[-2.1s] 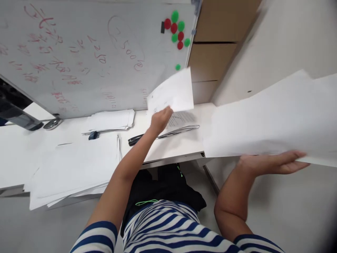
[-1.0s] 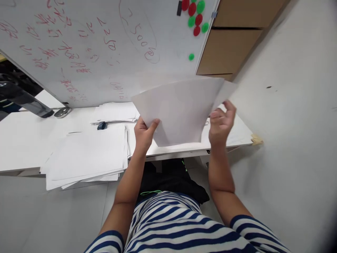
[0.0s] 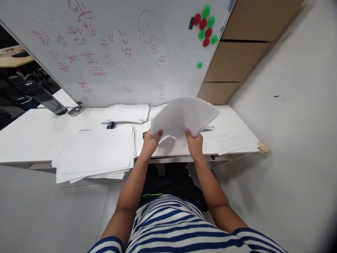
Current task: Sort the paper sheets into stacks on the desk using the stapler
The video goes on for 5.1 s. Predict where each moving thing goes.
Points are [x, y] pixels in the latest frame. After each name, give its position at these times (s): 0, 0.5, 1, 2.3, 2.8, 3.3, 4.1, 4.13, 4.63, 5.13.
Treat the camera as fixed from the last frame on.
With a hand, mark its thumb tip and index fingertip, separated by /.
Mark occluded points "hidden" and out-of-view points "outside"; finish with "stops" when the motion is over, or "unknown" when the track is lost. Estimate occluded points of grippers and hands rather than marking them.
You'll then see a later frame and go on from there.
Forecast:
black stapler: [145, 135] [145, 135] [145, 135] [155, 139] stops
white paper sheets: [180, 119] [176, 125] [173, 124] [194, 157] [194, 156] [193, 156] [187, 153] [187, 153] [189, 154] [184, 156]
left hand: [163, 131]/[160, 129] [162, 135]/[162, 136] [173, 137]/[169, 131] [155, 140]/[153, 136] [155, 140]/[153, 136] [155, 141]/[153, 136] [162, 126]/[161, 129] [162, 126]/[161, 129] [163, 128]/[162, 129] [159, 123]/[160, 124]
right hand: [185, 131]/[186, 128] [183, 136]/[184, 134] [193, 144]/[190, 142] [223, 161]/[222, 158] [224, 161]/[223, 158] [222, 161]/[221, 158] [212, 154]/[212, 152] [213, 154]/[212, 152] [216, 156]/[215, 154] [208, 155]/[206, 154]

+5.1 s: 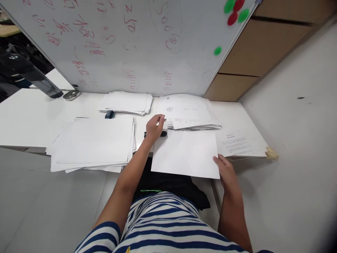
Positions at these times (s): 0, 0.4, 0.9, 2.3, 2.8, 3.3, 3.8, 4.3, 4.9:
black stapler: [156, 134] [157, 136] [158, 136] [153, 137] [157, 133] [162, 128] [162, 128] [161, 128] [152, 134]
white paper sheets: [186, 153] [193, 151] [210, 145] hidden [98, 142] stops
white paper sheets with a stamp: [189, 111] [189, 111] [189, 111] [189, 111] [189, 111] [189, 111] [188, 109] [186, 109] [193, 126]
left hand: [162, 117]/[164, 118] [163, 137]/[158, 132] [162, 137]/[157, 132] unknown
right hand: [213, 157]/[210, 154] [222, 157]/[219, 155] [242, 159]/[242, 158] [161, 129]/[159, 125] [175, 118]/[176, 112] [175, 119]/[175, 114] [178, 115]/[177, 117] [196, 118]/[192, 119] [224, 137]/[219, 135]

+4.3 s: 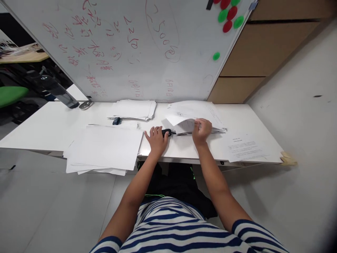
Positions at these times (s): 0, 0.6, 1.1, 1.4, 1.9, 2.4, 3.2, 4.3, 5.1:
black stapler: [163, 133] [152, 139] [152, 139] [152, 139] [152, 139] [152, 139] [163, 134] [160, 147] [160, 147]
white paper sheets with a stamp: [187, 115] [191, 130] [193, 130] [188, 125] [182, 124] [189, 129] [214, 146] [201, 170] [190, 170]
left hand: [167, 132]/[162, 127] [162, 142]/[163, 143] [158, 136]/[156, 140] [155, 136]/[156, 138] [160, 137]/[158, 133] [170, 143]/[170, 139] [165, 137]/[162, 129] [161, 149]/[161, 142] [163, 150]/[161, 141]
right hand: [197, 122]/[194, 123] [224, 142]/[220, 140] [210, 140]/[214, 136] [204, 140]/[209, 137] [189, 142]/[195, 138] [198, 157]/[203, 150] [223, 165]/[224, 163] [225, 176]/[223, 174] [215, 174]/[212, 173]

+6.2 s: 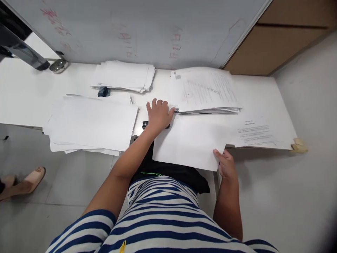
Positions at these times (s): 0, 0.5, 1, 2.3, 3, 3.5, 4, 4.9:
white paper sheets with a stamp: [191, 142] [191, 143] [190, 142] [232, 137] [194, 117] [143, 122] [88, 127] [88, 127]
left hand: [174, 109]/[169, 106] [176, 110]/[172, 107] [175, 110]/[171, 108] [165, 125]/[158, 121] [160, 125]/[157, 122] unknown
right hand: [214, 150]/[213, 146] [215, 147]/[214, 145] [214, 148]/[213, 145] [264, 155]/[269, 150] [216, 138]/[217, 132] unknown

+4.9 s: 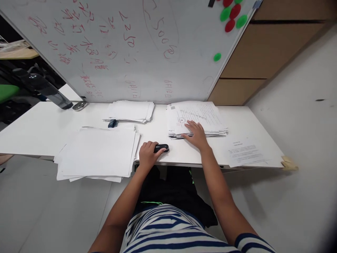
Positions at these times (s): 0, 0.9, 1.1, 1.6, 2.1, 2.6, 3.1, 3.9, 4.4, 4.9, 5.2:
black stapler: [160, 148] [159, 149] [158, 149] [156, 152] [155, 152] [155, 152] [154, 152] [135, 166] stops
creased off-white printed sheets: [196, 116] [196, 116] [196, 114] [195, 115] [195, 114] [194, 115] [192, 115] [187, 127] [177, 131] [181, 135] [177, 131]
left hand: [164, 148]/[158, 144] [164, 148]/[158, 144] [164, 148]/[158, 144] [164, 149]/[158, 145] [164, 149]/[158, 145] [164, 149]/[159, 145] [164, 149]/[158, 144] [160, 142]/[154, 134] [154, 141]/[151, 141] [160, 142]/[156, 139] [161, 142]/[161, 138]
right hand: [183, 133]/[184, 125] [189, 130]/[189, 122] [189, 129]/[187, 123] [188, 130]/[189, 128] [187, 130]/[188, 127] [187, 129]/[189, 128] [189, 126]/[188, 124] [223, 123]/[218, 118] [203, 139]/[201, 131] [195, 143]/[196, 137] [193, 141]/[193, 137]

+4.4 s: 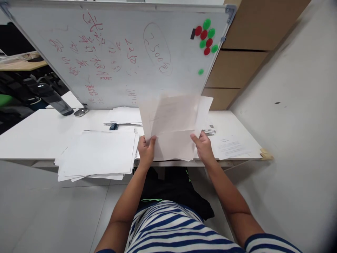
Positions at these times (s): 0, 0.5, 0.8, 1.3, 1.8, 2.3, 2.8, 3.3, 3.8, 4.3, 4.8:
black stapler: [144, 144] [144, 144] [144, 144] [144, 144] [144, 144] [144, 144] [155, 141] [154, 143] stops
creased off-white printed sheets: [173, 128] [177, 131] [172, 129] [176, 128] [177, 127] [189, 144] [202, 154] [193, 164] [185, 167] stops
left hand: [155, 136]/[151, 138] [159, 137]/[156, 136] [160, 138]/[159, 136] [163, 142]/[163, 145] [165, 142]/[165, 142] [177, 149]/[176, 145] [158, 144]/[155, 139] [157, 145]/[155, 141] [158, 148]/[157, 143] [166, 126]/[163, 125] [168, 131]/[166, 130]
right hand: [194, 132]/[193, 127] [188, 136]/[189, 133] [187, 135]/[187, 132] [186, 140]/[188, 136] [193, 146]/[204, 141] [197, 161]/[198, 156] [219, 165]/[220, 163] [215, 170]/[214, 169] [206, 169]/[205, 168] [203, 170]/[200, 168] [203, 167]/[202, 168]

